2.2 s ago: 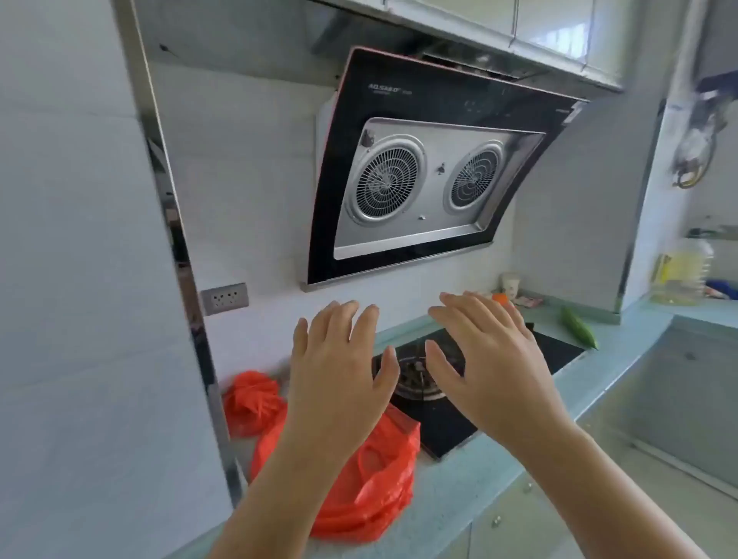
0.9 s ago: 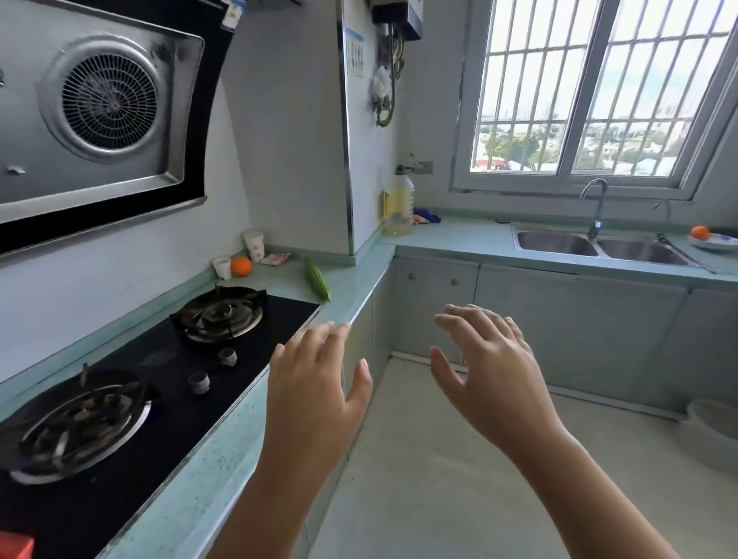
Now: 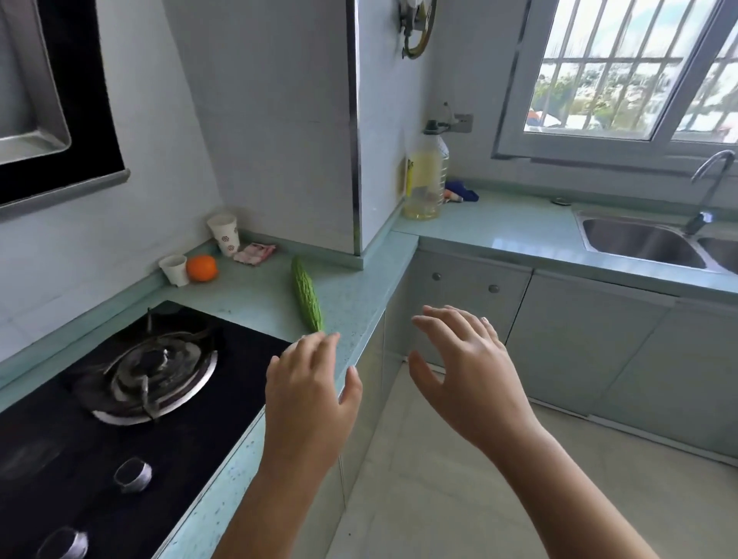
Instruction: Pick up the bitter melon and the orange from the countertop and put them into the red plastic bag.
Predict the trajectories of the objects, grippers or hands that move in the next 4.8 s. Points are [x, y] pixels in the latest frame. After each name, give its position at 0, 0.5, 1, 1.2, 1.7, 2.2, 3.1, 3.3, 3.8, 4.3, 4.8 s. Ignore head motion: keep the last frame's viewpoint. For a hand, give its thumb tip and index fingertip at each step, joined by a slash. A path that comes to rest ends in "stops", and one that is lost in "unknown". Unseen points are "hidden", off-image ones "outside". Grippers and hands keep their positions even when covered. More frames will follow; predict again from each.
green bitter melon: [308, 297] [308, 297] [308, 297] [308, 297] [307, 296] [270, 296] [220, 293] [214, 293] [211, 297] [233, 294] [262, 289]
orange: [202, 267] [202, 267] [202, 267] [202, 267] [202, 267] [202, 267] [202, 267] [200, 268] [203, 271] [234, 258] [276, 250]
left hand: [348, 366]/[334, 343] [376, 280]/[358, 276] [324, 276]/[311, 265] [318, 280]/[303, 272] [316, 295]/[296, 281] [278, 280]/[253, 276] [222, 271]/[193, 276] [216, 271]/[188, 277] [211, 274]/[185, 281] [227, 269]/[204, 275] [261, 264]/[236, 265]
right hand: [413, 349]/[414, 322] [428, 253]/[423, 246] [351, 241]/[351, 235] [333, 251]/[333, 244] [319, 260]/[315, 256] [284, 251]/[278, 248] [212, 263]/[202, 251] [202, 269]/[193, 253] [201, 274]/[192, 256] [233, 259]/[221, 240] [276, 254]/[265, 230]

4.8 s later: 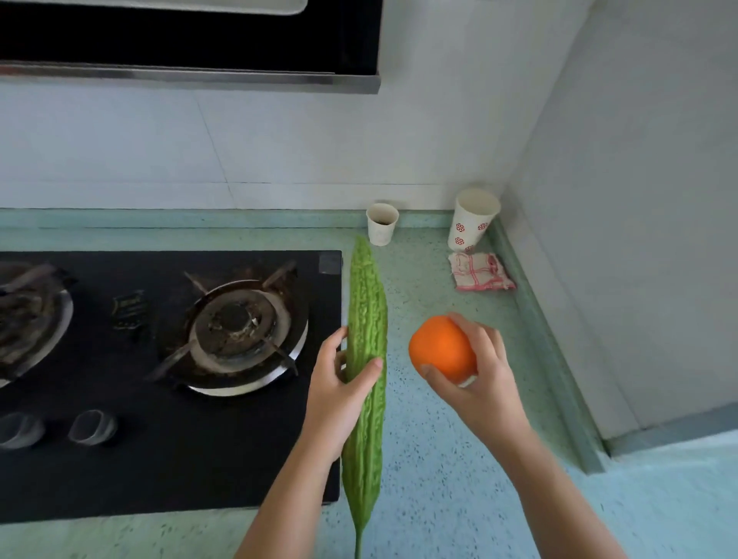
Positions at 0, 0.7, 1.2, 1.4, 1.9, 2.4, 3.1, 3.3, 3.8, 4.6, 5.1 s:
green bitter melon: [366, 378] outside outside hidden hidden hidden outside outside outside outside outside
orange: [443, 348] [498, 494] outside hidden hidden hidden outside outside outside outside outside
left hand: [383, 358]/[358, 323] outside/[356, 515] outside unknown
right hand: [420, 367]/[446, 314] [479, 558]/[535, 489] outside unknown

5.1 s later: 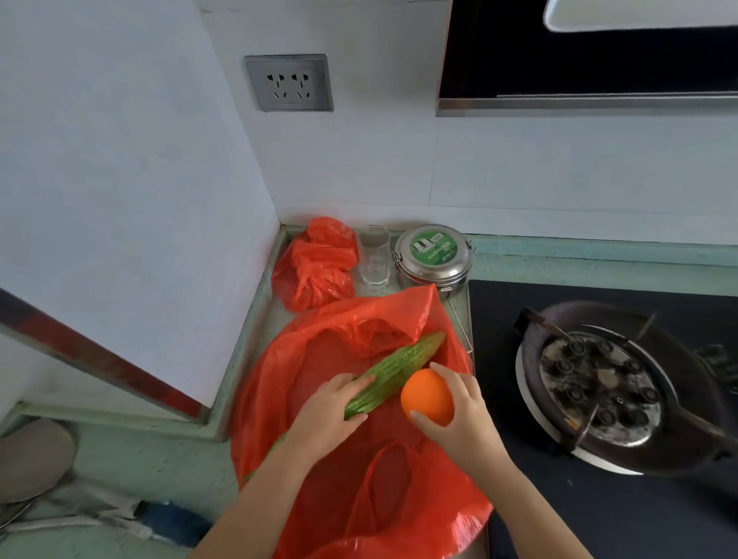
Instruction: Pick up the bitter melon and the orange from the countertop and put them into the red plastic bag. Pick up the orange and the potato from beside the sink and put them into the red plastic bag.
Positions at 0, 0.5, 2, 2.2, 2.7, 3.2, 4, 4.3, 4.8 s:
orange: [429, 396] [409, 392] [324, 365] [324, 365] [324, 365] [324, 365] hidden hidden hidden
left hand: [366, 410]/[373, 369] [356, 405]/[348, 371] [313, 391]/[306, 365] [325, 397]/[321, 365] [345, 516]/[359, 458] outside unknown
right hand: [408, 409]/[430, 358] [390, 406]/[405, 353] [347, 384]/[362, 337] [373, 412]/[391, 373] outside/[437, 510] outside unknown

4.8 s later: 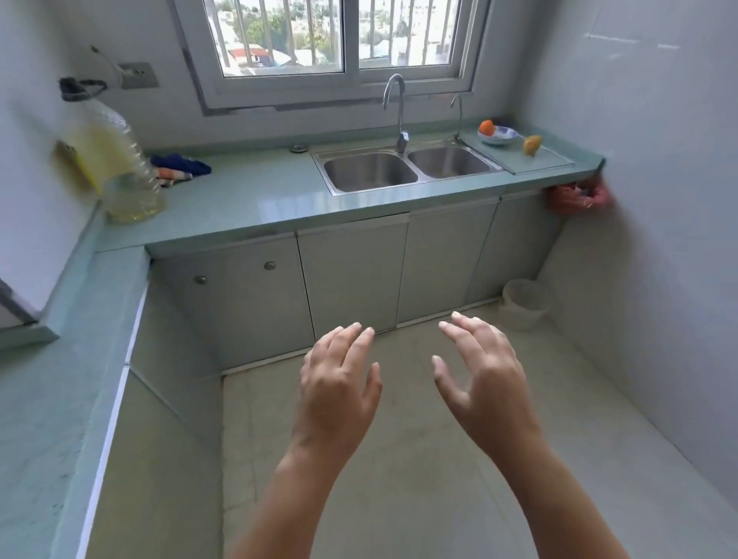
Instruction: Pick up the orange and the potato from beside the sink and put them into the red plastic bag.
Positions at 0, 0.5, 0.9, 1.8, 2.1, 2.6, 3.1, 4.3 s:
left hand: [372, 362]/[367, 331] [450, 273]/[448, 259] [530, 198]/[526, 189] [503, 129]/[499, 129] [499, 126]/[497, 127] [503, 117]/[501, 116] [503, 120]/[504, 114] [496, 131]/[489, 121]
right hand: [438, 356]/[442, 326] [480, 262]/[483, 250] [560, 196]/[561, 193] [521, 131]/[524, 134] [519, 132]/[523, 130] [520, 124]/[523, 119] [534, 129]/[538, 125] [521, 143]/[532, 137]

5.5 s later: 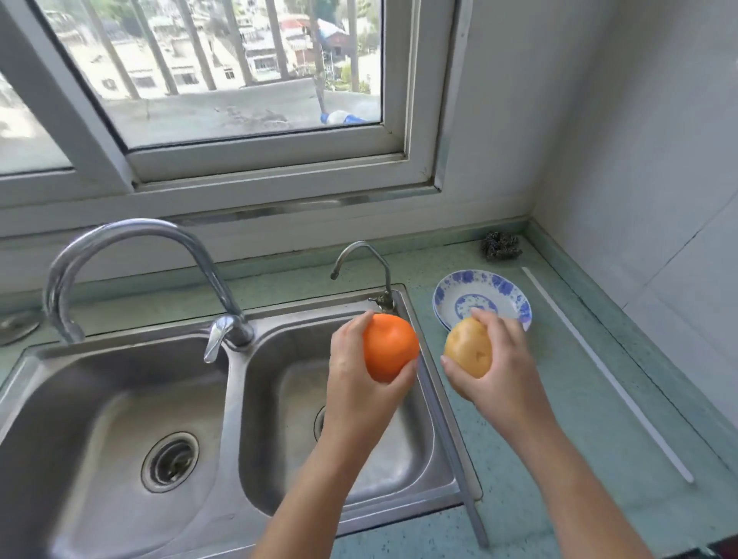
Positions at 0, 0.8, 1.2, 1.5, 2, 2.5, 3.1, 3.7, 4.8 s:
orange: [389, 347] outside hidden hidden hidden hidden hidden hidden hidden
yellow potato: [469, 348] outside outside hidden hidden hidden hidden hidden hidden
left hand: [419, 362]/[378, 310] outside unknown
right hand: [440, 359]/[466, 307] outside unknown

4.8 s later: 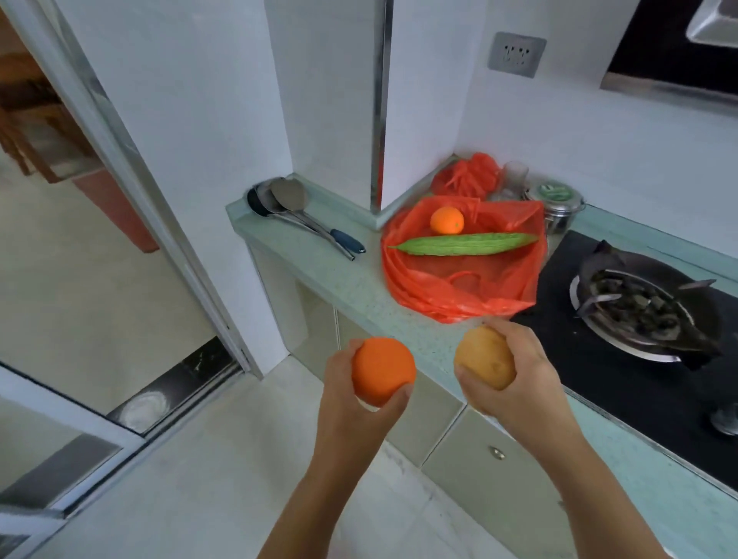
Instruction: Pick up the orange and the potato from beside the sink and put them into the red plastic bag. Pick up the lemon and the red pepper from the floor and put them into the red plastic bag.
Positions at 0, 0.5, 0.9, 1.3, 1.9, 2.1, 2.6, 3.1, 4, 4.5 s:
orange: [383, 371] [343, 273] [400, 237] [444, 241] [456, 253] [452, 255] [453, 256] [453, 256] [453, 256] hidden
yellow potato: [484, 358] [412, 258] [460, 241] [487, 247] [498, 252] [496, 252] [496, 257] [496, 257] [496, 257] hidden
left hand: [409, 388]/[369, 338] [360, 284]/[334, 247] [414, 249]/[398, 213] [455, 249]/[448, 227] [462, 264]/[461, 240] [459, 267]/[459, 242] [459, 244]/[462, 234] [481, 215]/[490, 202] [469, 330]/[494, 323] outside
right hand: [456, 370]/[479, 314] [388, 264]/[412, 226] [439, 240]/[467, 217] [469, 241]/[496, 229] [481, 245]/[511, 236] [477, 244]/[508, 235] [490, 242]/[509, 230] [500, 230]/[521, 226] [483, 363]/[522, 367] outside

